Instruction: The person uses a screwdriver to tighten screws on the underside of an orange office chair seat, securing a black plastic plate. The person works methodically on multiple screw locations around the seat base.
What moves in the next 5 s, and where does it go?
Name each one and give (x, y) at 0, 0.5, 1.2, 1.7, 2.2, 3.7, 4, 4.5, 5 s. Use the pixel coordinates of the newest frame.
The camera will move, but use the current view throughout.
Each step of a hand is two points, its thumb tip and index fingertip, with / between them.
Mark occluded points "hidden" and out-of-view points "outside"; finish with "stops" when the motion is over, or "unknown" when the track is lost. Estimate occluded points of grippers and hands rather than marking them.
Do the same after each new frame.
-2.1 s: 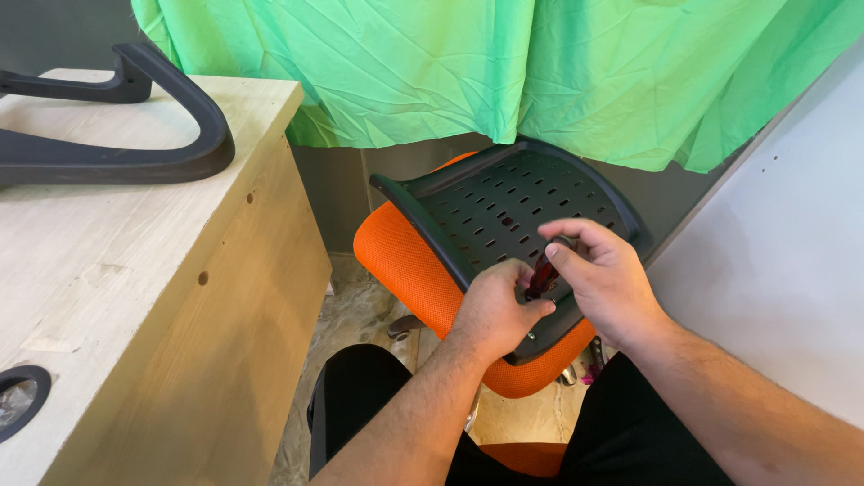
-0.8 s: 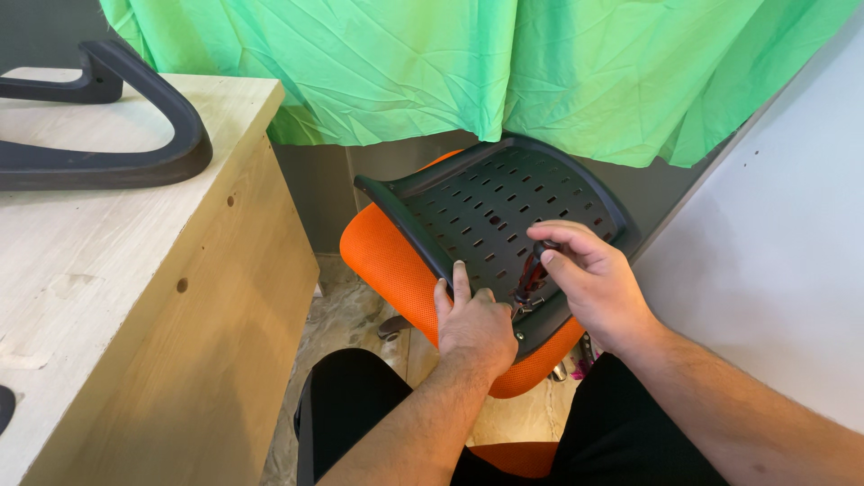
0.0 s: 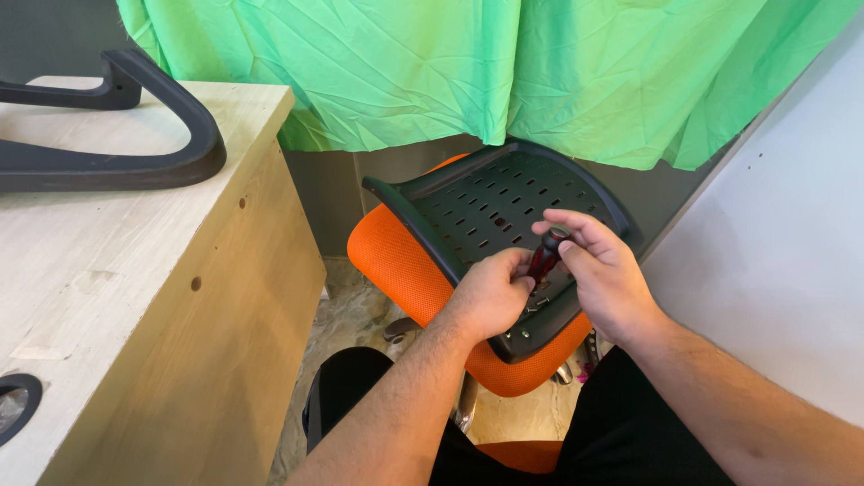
left hand: (532, 281)/(541, 262) (547, 293)/(535, 269) (539, 285)/(539, 263) (539, 285)/(541, 261) (541, 303)/(528, 280) (542, 295)/(542, 272) (541, 293)/(543, 271) (541, 308)/(530, 275) (542, 304)/(530, 277)
right hand: (564, 246)/(547, 219) (554, 246)/(545, 220) (553, 248)/(539, 225) (562, 249)/(541, 226) (554, 252)/(542, 235) (563, 262)/(543, 241) (565, 261)/(543, 241) (555, 265)/(541, 240) (555, 258)/(541, 243)

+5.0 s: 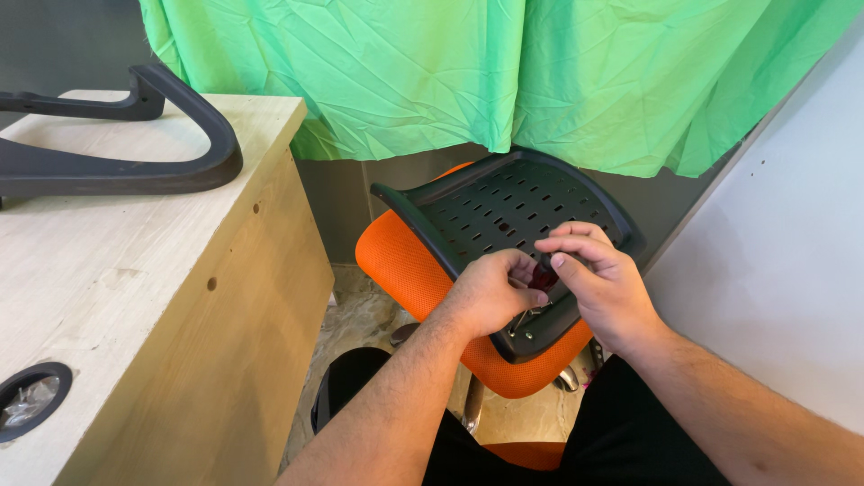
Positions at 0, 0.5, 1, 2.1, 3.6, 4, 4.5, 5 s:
left hand: (542, 303)/(531, 278) (539, 298)/(540, 276) (537, 296)/(538, 276) (542, 309)/(531, 284) (539, 297)/(538, 271) (538, 306)/(529, 280) (543, 305)/(547, 283) (544, 305)/(550, 286)

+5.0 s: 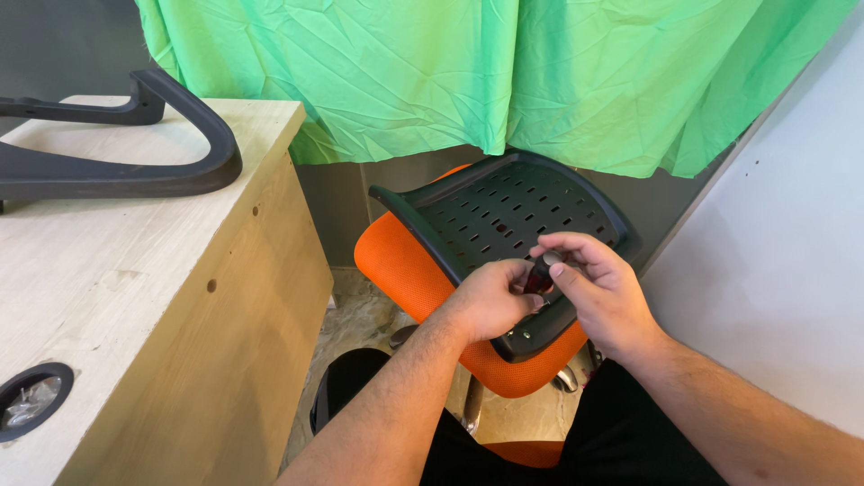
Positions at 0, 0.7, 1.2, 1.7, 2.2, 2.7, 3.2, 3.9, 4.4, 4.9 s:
left hand: (542, 304)/(547, 285) (549, 294)/(545, 268) (535, 307)/(531, 283) (537, 318)/(529, 293) (506, 331)/(501, 327) (506, 329)/(505, 324) (503, 335)/(505, 329) (506, 330)/(500, 329) (505, 329)/(498, 326) (528, 332)/(519, 314)
right hand: (558, 268)/(544, 246) (561, 268)/(539, 250) (547, 274)/(542, 237) (538, 287)/(532, 242) (544, 284)/(546, 238) (552, 277)/(544, 240) (549, 269)/(540, 243) (546, 275)/(542, 232) (557, 267)/(539, 235) (548, 269)/(539, 244)

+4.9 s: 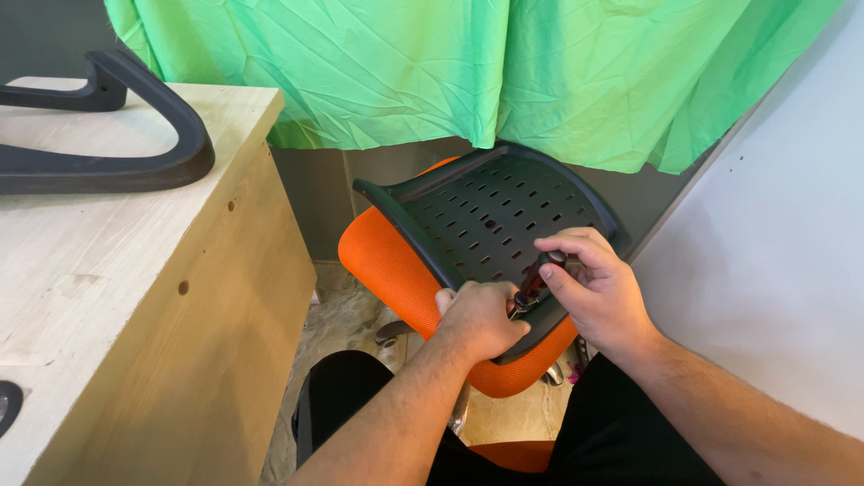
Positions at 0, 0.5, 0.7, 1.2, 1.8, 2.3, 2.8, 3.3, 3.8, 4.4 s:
left hand: (521, 334)/(512, 315) (536, 303)/(532, 283) (539, 308)/(522, 282) (540, 296)/(537, 270) (540, 304)/(534, 278) (545, 300)/(537, 274) (536, 304)/(525, 285) (538, 296)/(533, 273) stops
right hand: (544, 271)/(535, 245) (556, 275)/(534, 251) (543, 279)/(531, 255) (556, 274)/(535, 244) (551, 280)/(535, 242) (543, 283)/(546, 233) (539, 287)/(535, 240) (553, 283)/(547, 231) (547, 278)/(540, 236) (557, 264)/(547, 230)

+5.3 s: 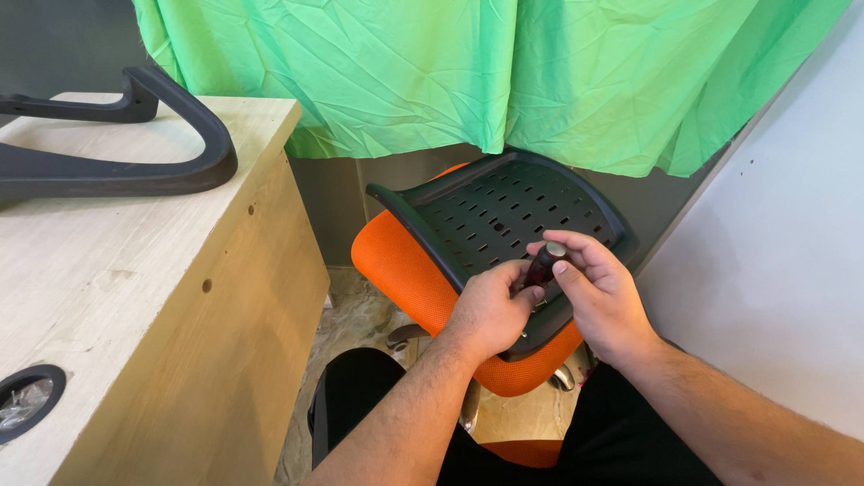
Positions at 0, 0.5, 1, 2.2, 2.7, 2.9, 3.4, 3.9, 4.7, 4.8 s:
left hand: (545, 293)/(543, 272) (541, 296)/(540, 270) (539, 301)/(532, 274) (543, 298)/(538, 276) (543, 295)/(540, 271) (544, 297)/(542, 274) (546, 300)/(536, 278) (540, 306)/(526, 284) (504, 333)/(504, 326) (507, 332)/(503, 322)
right hand: (559, 266)/(547, 238) (561, 264)/(550, 240) (556, 266)/(550, 235) (551, 267)/(539, 241) (559, 268)/(546, 241) (559, 266)/(549, 239) (551, 268)/(543, 240) (550, 265)/(540, 240) (554, 263)/(549, 234) (560, 262)/(558, 223)

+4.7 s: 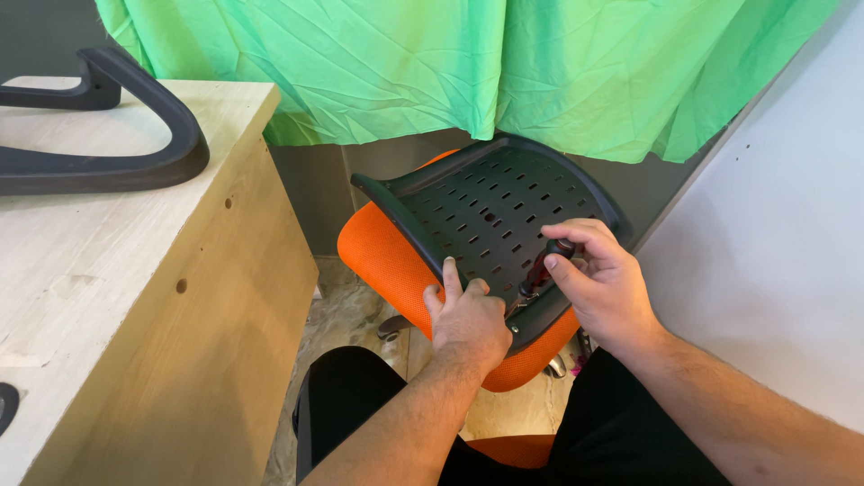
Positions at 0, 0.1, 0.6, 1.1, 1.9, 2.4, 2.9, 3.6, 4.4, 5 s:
right hand: (550, 260)/(545, 230) (556, 259)/(554, 218) (549, 262)/(539, 226) (542, 257)/(536, 224) (554, 255)/(544, 212) (543, 255)/(537, 222) (547, 265)/(541, 215) (540, 275)/(540, 213) stops

